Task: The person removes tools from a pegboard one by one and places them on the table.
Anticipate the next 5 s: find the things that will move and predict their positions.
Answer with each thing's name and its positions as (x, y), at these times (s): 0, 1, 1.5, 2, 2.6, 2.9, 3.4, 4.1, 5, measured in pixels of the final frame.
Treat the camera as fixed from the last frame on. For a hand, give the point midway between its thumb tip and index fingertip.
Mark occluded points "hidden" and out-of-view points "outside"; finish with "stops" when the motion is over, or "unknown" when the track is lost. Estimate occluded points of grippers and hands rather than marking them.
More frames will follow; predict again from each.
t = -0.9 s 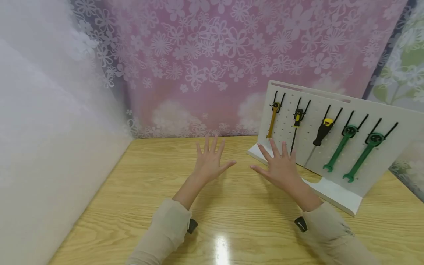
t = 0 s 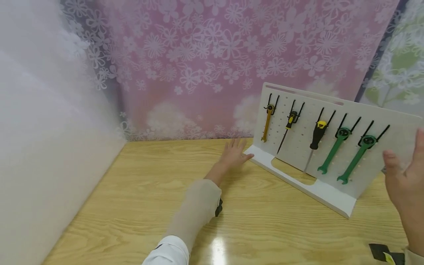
white pegboard stand: (318, 146) (319, 147) (316, 147) (312, 147) (311, 146) (310, 147) (310, 147) (298, 147) (279, 145)
gold wrench: (267, 124) (267, 124) (261, 128) (257, 135) (257, 134) (257, 134) (257, 135) (248, 137) (231, 139)
small black and yellow screwdriver: (288, 130) (289, 130) (286, 132) (282, 137) (282, 136) (282, 137) (283, 138) (273, 138) (256, 139)
left hand: (253, 147) (254, 157) (253, 167) (248, 165) (250, 124) (250, 120) (249, 122) (240, 125) (223, 127)

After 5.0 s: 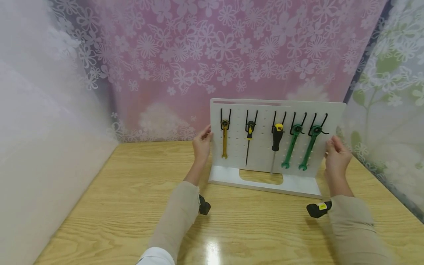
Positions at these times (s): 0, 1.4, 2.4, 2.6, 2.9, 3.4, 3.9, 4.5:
white pegboard stand: (272, 146) (246, 146) (232, 146) (228, 145) (225, 145) (222, 145) (218, 145) (209, 144)
gold wrench: (225, 140) (203, 141) (190, 143) (187, 143) (184, 143) (180, 143) (176, 144) (168, 144)
small black and yellow screwdriver: (249, 140) (226, 141) (213, 141) (210, 141) (207, 141) (203, 141) (199, 142) (191, 142)
left hand: (216, 128) (194, 131) (180, 133) (177, 133) (174, 133) (170, 135) (166, 135) (158, 135)
right hand: (334, 136) (306, 134) (291, 133) (287, 132) (284, 132) (280, 135) (275, 134) (266, 133)

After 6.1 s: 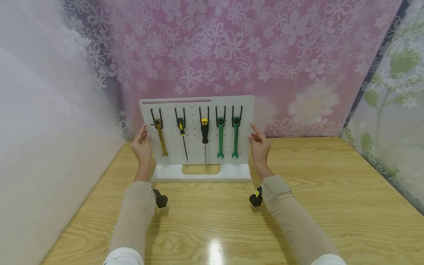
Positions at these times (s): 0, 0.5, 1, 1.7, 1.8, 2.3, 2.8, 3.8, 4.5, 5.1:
left hand: (152, 129) (151, 129) (151, 129) (147, 128) (147, 128) (146, 130) (146, 131) (157, 136) stops
right hand: (255, 130) (253, 129) (253, 129) (249, 129) (248, 129) (248, 131) (248, 134) (193, 151) (182, 153) (168, 157)

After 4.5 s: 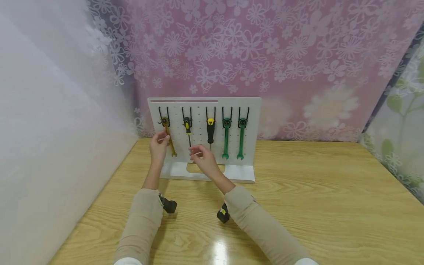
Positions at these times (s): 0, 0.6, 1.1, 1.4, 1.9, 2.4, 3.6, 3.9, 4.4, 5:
gold wrench: (169, 137) (170, 140) (169, 142) (167, 144) (167, 145) (171, 147) (219, 153) (230, 154) (246, 159) (263, 163)
left hand: (172, 134) (173, 135) (172, 136) (170, 137) (170, 139) (175, 142) (223, 148) (233, 149) (250, 153) (266, 156)
right hand: (195, 152) (181, 155) (180, 156) (179, 158) (179, 161) (184, 164) (229, 171) (239, 172) (255, 176) (269, 177)

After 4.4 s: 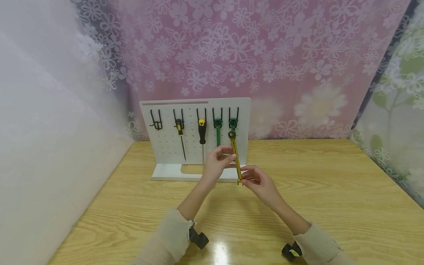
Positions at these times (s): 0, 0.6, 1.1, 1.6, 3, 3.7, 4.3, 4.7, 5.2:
gold wrench: (236, 158) (253, 162) (259, 163) (262, 167) (256, 180) (256, 183) stops
left hand: (240, 152) (256, 154) (263, 157) (265, 163) (260, 178) (260, 181) (259, 186) stops
right hand: (245, 174) (260, 175) (266, 174) (268, 176) (263, 188) (263, 189) stops

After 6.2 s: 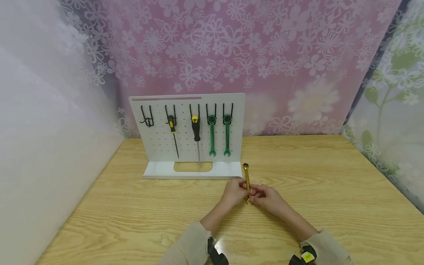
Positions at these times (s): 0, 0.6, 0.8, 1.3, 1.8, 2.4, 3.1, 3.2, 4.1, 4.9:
left hand: (254, 188) (255, 184) (254, 181) (253, 175) (248, 169) (207, 144) (177, 135) (178, 136) stops
right hand: (255, 191) (258, 185) (258, 185) (258, 182) (251, 174) (225, 158) (193, 148) (191, 148) (186, 155) (181, 157)

